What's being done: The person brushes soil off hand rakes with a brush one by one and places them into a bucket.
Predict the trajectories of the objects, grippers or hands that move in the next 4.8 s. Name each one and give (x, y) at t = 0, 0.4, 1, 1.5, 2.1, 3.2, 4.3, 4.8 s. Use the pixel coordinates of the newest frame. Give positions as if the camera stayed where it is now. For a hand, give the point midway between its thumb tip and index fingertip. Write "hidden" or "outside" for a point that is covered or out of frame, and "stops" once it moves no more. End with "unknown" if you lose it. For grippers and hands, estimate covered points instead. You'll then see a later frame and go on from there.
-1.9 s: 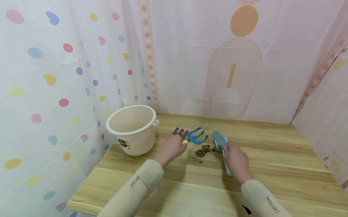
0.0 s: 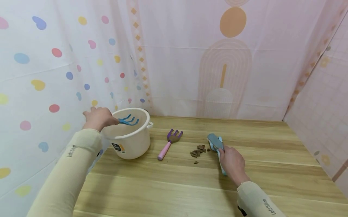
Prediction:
blue hand rake with yellow handle: hidden (127, 124) (132, 129) hidden hidden hidden hidden hidden
gray-blue cleaning brush: hidden (217, 145) (216, 146) (215, 145) (219, 141) (229, 138) (247, 141) (256, 141)

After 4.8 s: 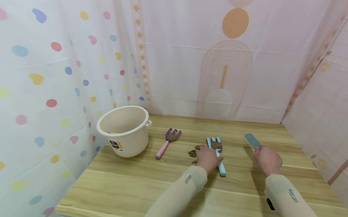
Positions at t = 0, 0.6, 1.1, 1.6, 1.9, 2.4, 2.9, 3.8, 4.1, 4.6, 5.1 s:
light blue hand rake: (217, 153) (215, 150) (218, 151) (211, 149) (200, 145) (193, 147) (193, 149) (194, 153) stops
gray-blue cleaning brush: (254, 142) (251, 144) (247, 143) (241, 141) (230, 138) (215, 138) (207, 141) (208, 146) (200, 149) (203, 148) (201, 146)
left hand: (207, 155) (205, 158) (203, 158) (193, 153) (184, 150) (177, 152) (177, 154) (179, 158) stops
right hand: (249, 152) (245, 152) (242, 151) (236, 150) (226, 147) (212, 147) (203, 149) (204, 152) (198, 153) stops

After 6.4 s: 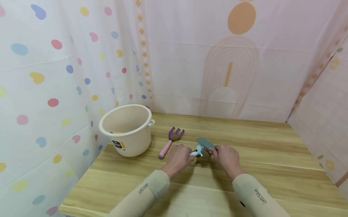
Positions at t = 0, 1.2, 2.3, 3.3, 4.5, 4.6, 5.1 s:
gray-blue cleaning brush: (208, 145) (217, 144) (224, 143) (213, 144) (209, 144) (211, 145) (212, 145)
right hand: (203, 150) (213, 150) (219, 151) (209, 150) stops

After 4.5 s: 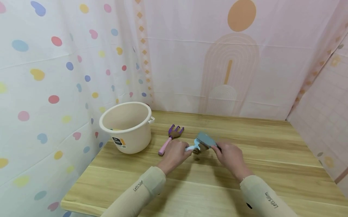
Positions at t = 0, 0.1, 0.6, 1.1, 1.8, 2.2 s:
gray-blue cleaning brush: (208, 141) (210, 142) (211, 143) (212, 142) (217, 141) (212, 139)
right hand: (206, 145) (206, 147) (208, 147) (209, 147) (213, 148) (210, 146)

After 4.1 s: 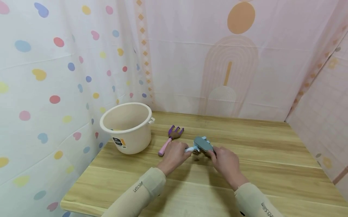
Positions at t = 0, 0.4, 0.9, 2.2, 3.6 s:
gray-blue cleaning brush: (206, 145) (212, 145) (204, 148) (210, 146) (217, 143)
right hand: (202, 151) (207, 152) (201, 154) (206, 152) (212, 151)

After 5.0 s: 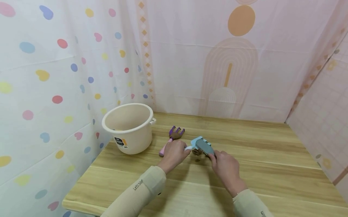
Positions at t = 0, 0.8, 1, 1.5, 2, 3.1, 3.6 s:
gray-blue cleaning brush: (207, 148) (208, 148) (209, 147) (211, 147) (209, 147) (218, 145) (217, 143)
right hand: (202, 154) (204, 155) (205, 154) (208, 153) (205, 153) (214, 152) (213, 149)

